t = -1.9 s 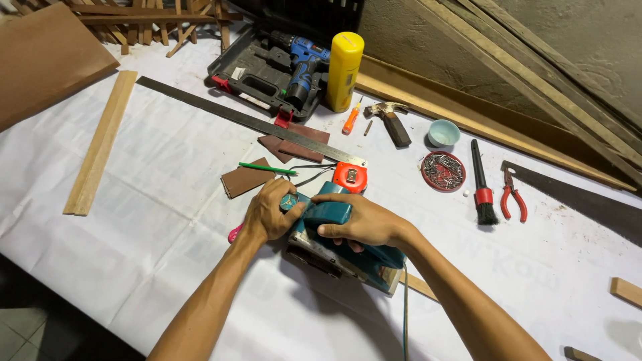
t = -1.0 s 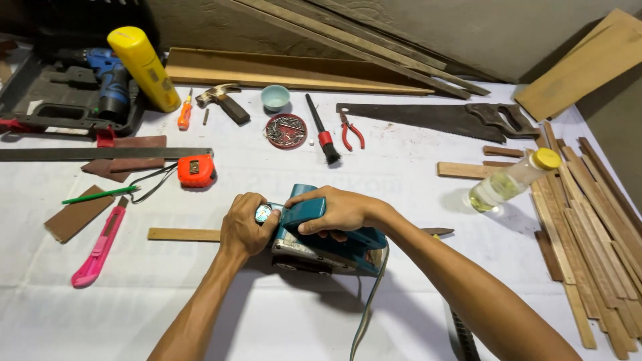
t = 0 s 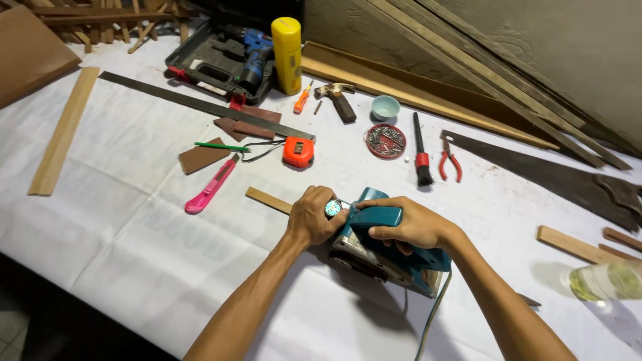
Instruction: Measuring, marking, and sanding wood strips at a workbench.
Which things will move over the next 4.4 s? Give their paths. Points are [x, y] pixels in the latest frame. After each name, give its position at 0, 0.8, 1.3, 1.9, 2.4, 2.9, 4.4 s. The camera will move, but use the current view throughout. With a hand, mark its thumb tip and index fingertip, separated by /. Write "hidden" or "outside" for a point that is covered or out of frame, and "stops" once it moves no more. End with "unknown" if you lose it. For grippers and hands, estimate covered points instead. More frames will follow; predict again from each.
teal electric planer: [385, 243] [274, 196] [280, 197] [396, 249] [443, 265] [408, 252] [269, 189]
left hand: [347, 210]/[330, 208] [244, 168]/[233, 169] [250, 169]/[239, 168] [358, 214]/[342, 211] [401, 232]/[381, 227] [370, 219]/[350, 214] [238, 161]/[230, 157]
right hand: [369, 236]/[358, 208] [250, 184]/[248, 166] [253, 183]/[253, 163] [383, 243]/[372, 212] [433, 263]/[417, 227] [394, 246]/[382, 216] [243, 177]/[243, 154]

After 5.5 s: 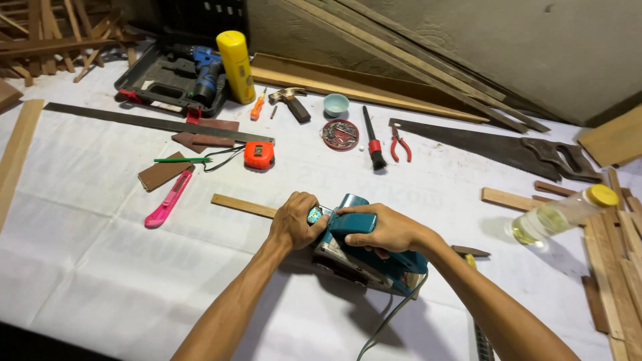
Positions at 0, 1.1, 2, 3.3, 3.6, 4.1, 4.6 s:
teal electric planer: [363, 247] [389, 220] [392, 201] [387, 197] stops
light wood strip: [269, 213] [269, 213] [269, 213] [292, 206] [321, 182] [404, 177] [369, 176]
left hand: [326, 217]/[313, 213] [357, 185]/[345, 179] [362, 178]/[348, 174] [279, 210]/[277, 198] [304, 185]/[300, 178] [373, 175]/[383, 153] [356, 188]/[344, 173]
right hand: [347, 244]/[338, 216] [384, 204]/[372, 181] [389, 187]/[385, 166] [326, 222]/[327, 215] [361, 189]/[368, 188] [426, 196]/[439, 185] [399, 186]/[410, 171]

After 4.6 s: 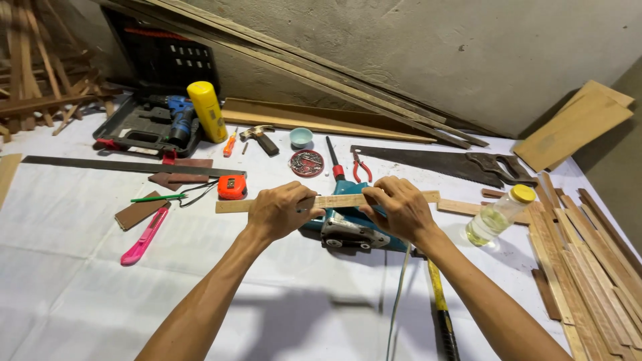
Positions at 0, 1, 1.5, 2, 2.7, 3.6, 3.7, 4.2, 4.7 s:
light wood strip: [329, 202] [237, 202] [198, 201] [95, 202] [32, 233] outside outside outside outside
left hand: [321, 214]/[310, 201] [242, 216]/[247, 209] [208, 209]/[213, 214] [115, 209]/[124, 213] [55, 242]/[60, 253] outside outside outside outside
right hand: [359, 209]/[368, 194] [253, 200]/[262, 193] [217, 197]/[227, 188] [121, 201]/[129, 182] [60, 232]/[61, 208] outside outside outside outside/[4, 196]

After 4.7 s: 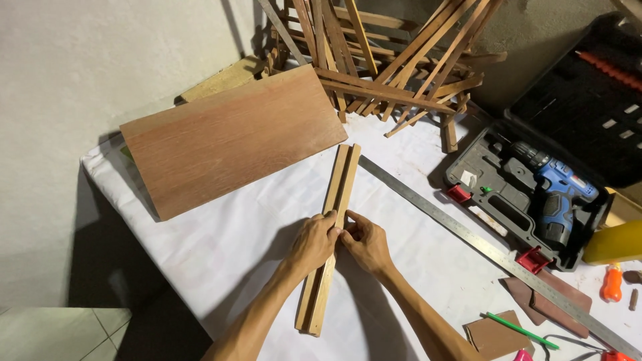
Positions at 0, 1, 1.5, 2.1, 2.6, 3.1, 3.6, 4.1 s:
left hand: [338, 230]/[332, 213] [332, 233]/[333, 221] [318, 245]/[329, 215] [391, 277]/[394, 235] outside/[573, 321] outside outside outside
right hand: [341, 232]/[349, 210] [342, 235]/[343, 215] [345, 253]/[338, 218] [425, 298]/[432, 259] outside outside outside outside

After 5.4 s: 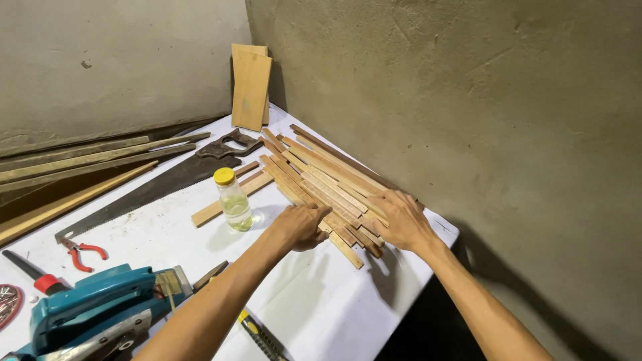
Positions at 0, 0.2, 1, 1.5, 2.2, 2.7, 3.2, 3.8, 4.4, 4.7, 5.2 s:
reddish-tan wood strip: hidden hidden [349, 183] [349, 183] [352, 168] [325, 198] [188, 248] outside outside outside outside
left hand: [324, 233]/[327, 205] [325, 220]/[326, 194] [335, 172]/[339, 169] [338, 182]/[342, 163] [356, 168]/[346, 167] [339, 200]/[320, 194] [202, 251]/[171, 252] outside outside outside outside
right hand: [375, 221]/[372, 199] [367, 213]/[364, 194] [358, 190]/[360, 175] [356, 186]/[357, 177] [372, 176]/[378, 166] [354, 204]/[372, 198] [222, 244]/[247, 222] outside/[80, 330] outside outside outside

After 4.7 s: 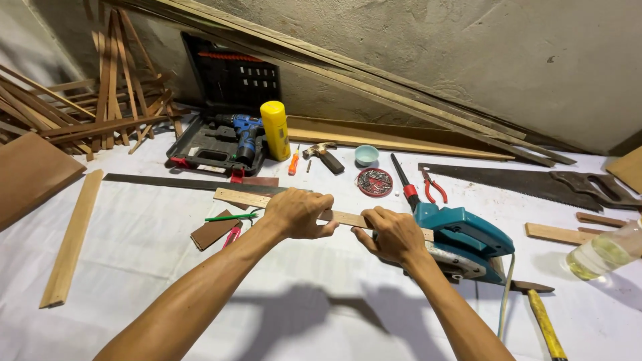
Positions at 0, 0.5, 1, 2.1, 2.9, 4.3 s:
teal electric planer: [456, 245] [456, 245] [456, 245] [456, 245] [439, 246] [420, 285]
reddish-tan wood strip: [325, 215] [317, 261] [316, 279] stops
left hand: [334, 223]/[318, 211] [326, 268]/[314, 260] [308, 282]/[312, 269] [344, 253]/[352, 235] [412, 235]/[407, 222] [383, 272]/[368, 268]
right hand: [355, 230]/[371, 226] [348, 269]/[360, 267] [347, 287]/[344, 277] [398, 254]/[394, 228] [446, 239]/[443, 217] [426, 283]/[427, 273]

